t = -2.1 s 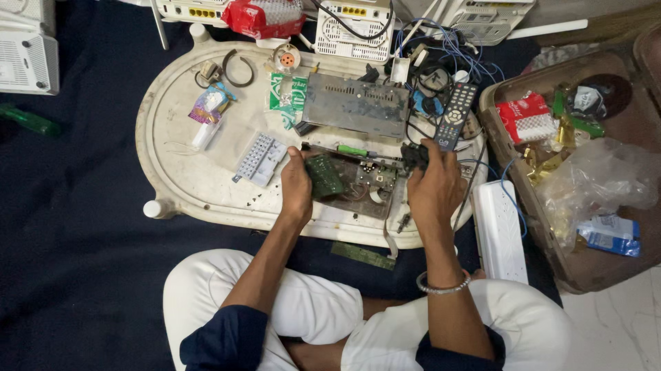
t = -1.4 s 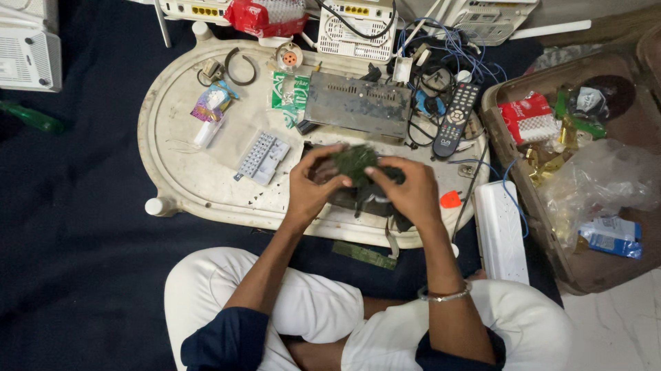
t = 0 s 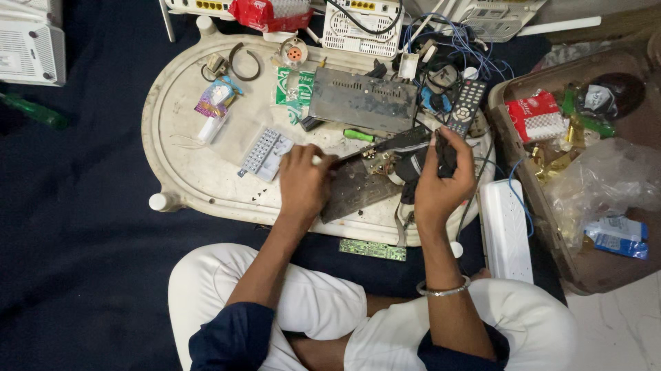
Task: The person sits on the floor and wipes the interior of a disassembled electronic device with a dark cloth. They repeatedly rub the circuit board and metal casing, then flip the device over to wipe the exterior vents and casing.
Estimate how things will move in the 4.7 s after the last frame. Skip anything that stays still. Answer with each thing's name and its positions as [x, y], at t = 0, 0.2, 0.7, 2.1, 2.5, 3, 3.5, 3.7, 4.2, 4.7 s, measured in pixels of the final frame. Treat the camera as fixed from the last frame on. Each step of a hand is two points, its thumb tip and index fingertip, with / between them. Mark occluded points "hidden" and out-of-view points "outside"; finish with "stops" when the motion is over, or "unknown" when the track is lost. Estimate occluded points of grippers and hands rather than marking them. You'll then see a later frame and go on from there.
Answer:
dark cloth: [423, 163] [421, 166] [420, 167] [328, 196] [329, 189] [327, 184] [332, 186] [336, 188] [328, 203] [331, 189]
left hand: [329, 173]/[334, 158] [351, 195]/[360, 181] [350, 193]/[352, 182] [316, 174]/[318, 171] [316, 175]/[322, 167] [314, 175]/[321, 166] [316, 176]/[320, 168] [317, 175]/[319, 169] [321, 172]/[320, 168] [324, 170]/[320, 170]
right hand: [433, 143]/[444, 131] [430, 140]/[438, 134] [425, 141]/[433, 137] [346, 203]/[329, 176] [345, 198]/[341, 171] [335, 200]/[336, 187] [339, 203]/[344, 177] [343, 201]/[342, 176] [330, 209]/[320, 184] [336, 204]/[343, 174]

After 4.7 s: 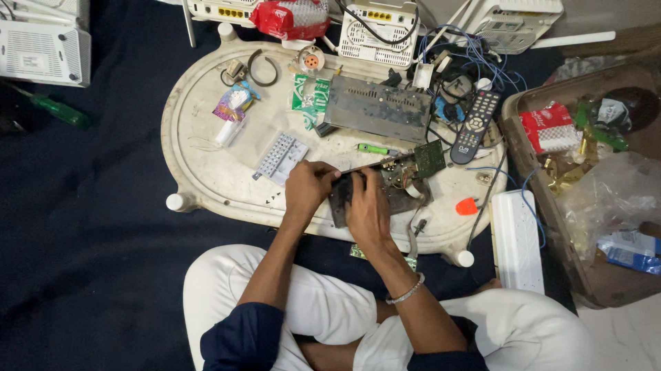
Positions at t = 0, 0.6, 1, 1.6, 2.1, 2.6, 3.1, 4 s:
dark cloth: [344, 191] [348, 187] [347, 192] [336, 204] [340, 196] [341, 206] [345, 193] [343, 206]
right hand: [348, 206]/[356, 176] [346, 195]/[356, 177] [344, 202]/[348, 181] [344, 210]/[335, 191] [347, 206]/[339, 186] [354, 210]/[334, 200] [356, 200]/[352, 179] [353, 216]/[339, 206]

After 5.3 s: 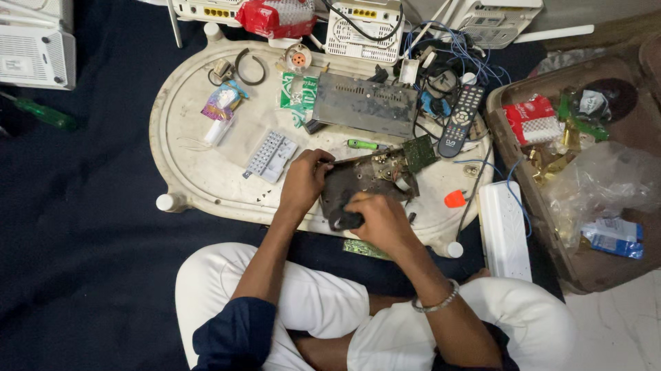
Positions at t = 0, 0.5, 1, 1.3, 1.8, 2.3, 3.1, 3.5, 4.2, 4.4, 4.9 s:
dark cloth: [346, 216] [333, 217] [335, 210] [346, 214] [347, 218] [341, 237] [341, 207] [349, 206] [341, 194] [342, 184] [339, 203]
left hand: [329, 166]/[330, 159] [331, 177]/[328, 158] [330, 179]/[327, 160] [330, 178]/[327, 158] [330, 177]/[327, 158] [331, 176]/[327, 158] [324, 173]/[323, 156] [322, 170]/[317, 154] stops
right hand: [355, 226]/[345, 206] [347, 234]/[339, 203] [354, 230]/[340, 200] [359, 227]/[347, 203] [363, 225]/[346, 204] [355, 236]/[329, 221] [359, 220]/[343, 189] [365, 216]/[345, 196] [359, 205]/[344, 182] [357, 206]/[352, 168] [358, 211]/[333, 195]

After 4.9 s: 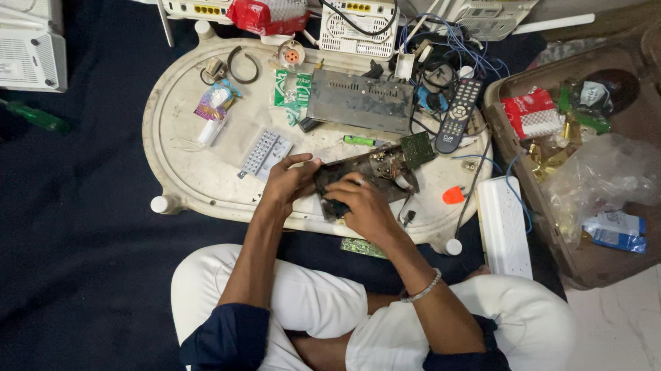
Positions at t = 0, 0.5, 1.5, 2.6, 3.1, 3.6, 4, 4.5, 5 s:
dark cloth: [334, 203] [334, 204] [344, 181] [345, 186] [346, 179] [355, 182] [349, 186] stops
left hand: [316, 162]/[312, 158] [319, 163]/[312, 157] [330, 155]/[329, 155] [329, 157]/[322, 161] [332, 158]/[324, 161] stops
right hand: [352, 211]/[327, 195] [347, 214]/[327, 193] [357, 198]/[353, 162] [350, 204]/[353, 179] [358, 201]/[357, 167] [357, 194]/[367, 164] [353, 197]/[358, 167] [348, 197]/[360, 167] [357, 198]/[354, 175]

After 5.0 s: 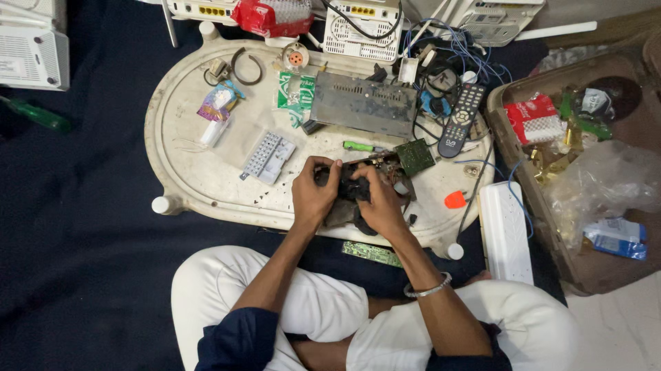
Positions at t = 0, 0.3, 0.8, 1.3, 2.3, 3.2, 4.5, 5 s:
dark cloth: [354, 189] [347, 191] [353, 186] [388, 177] [386, 187] [370, 196] [381, 192] [370, 186]
open metal device chassis: [360, 189] [360, 188] [360, 188] [360, 187] [355, 186] [354, 176] stops
left hand: [339, 162]/[330, 165] [337, 163]/[330, 165] [338, 162]/[330, 164] [337, 159]/[329, 161] [335, 155]/[322, 152] [332, 155]/[314, 138] [332, 157]/[321, 152] [331, 155]/[321, 151]
right hand: [360, 199]/[358, 176] [359, 204]/[351, 175] [352, 200]/[359, 164] [397, 171]/[397, 161] [399, 172]/[396, 159] [374, 203]/[374, 192] [388, 207]/[392, 188] [381, 208]/[369, 180]

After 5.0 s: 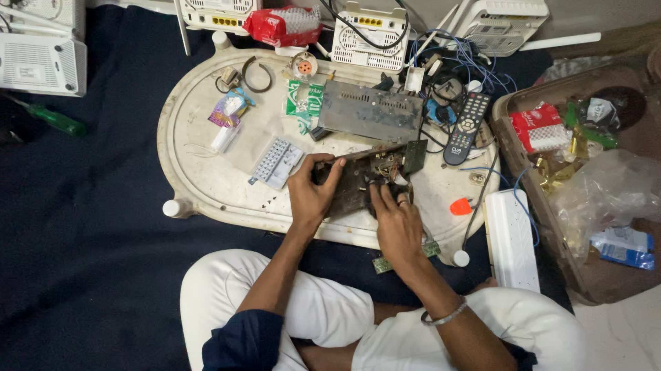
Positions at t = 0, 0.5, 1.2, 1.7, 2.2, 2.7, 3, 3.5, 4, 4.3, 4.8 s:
dark cloth: [378, 193] [377, 195] [372, 214] [380, 202] [382, 203] [368, 217] [384, 218] [382, 204] [383, 208] stops
right hand: [388, 215]/[377, 187] [389, 217]/[381, 184] [365, 224]/[373, 185] [381, 223]/[382, 189] [386, 220]/[396, 182] [367, 226]/[362, 219] [403, 224]/[400, 218] [392, 222]/[383, 188] [403, 218]/[396, 183] [402, 218]/[398, 184] [396, 229]/[400, 201]

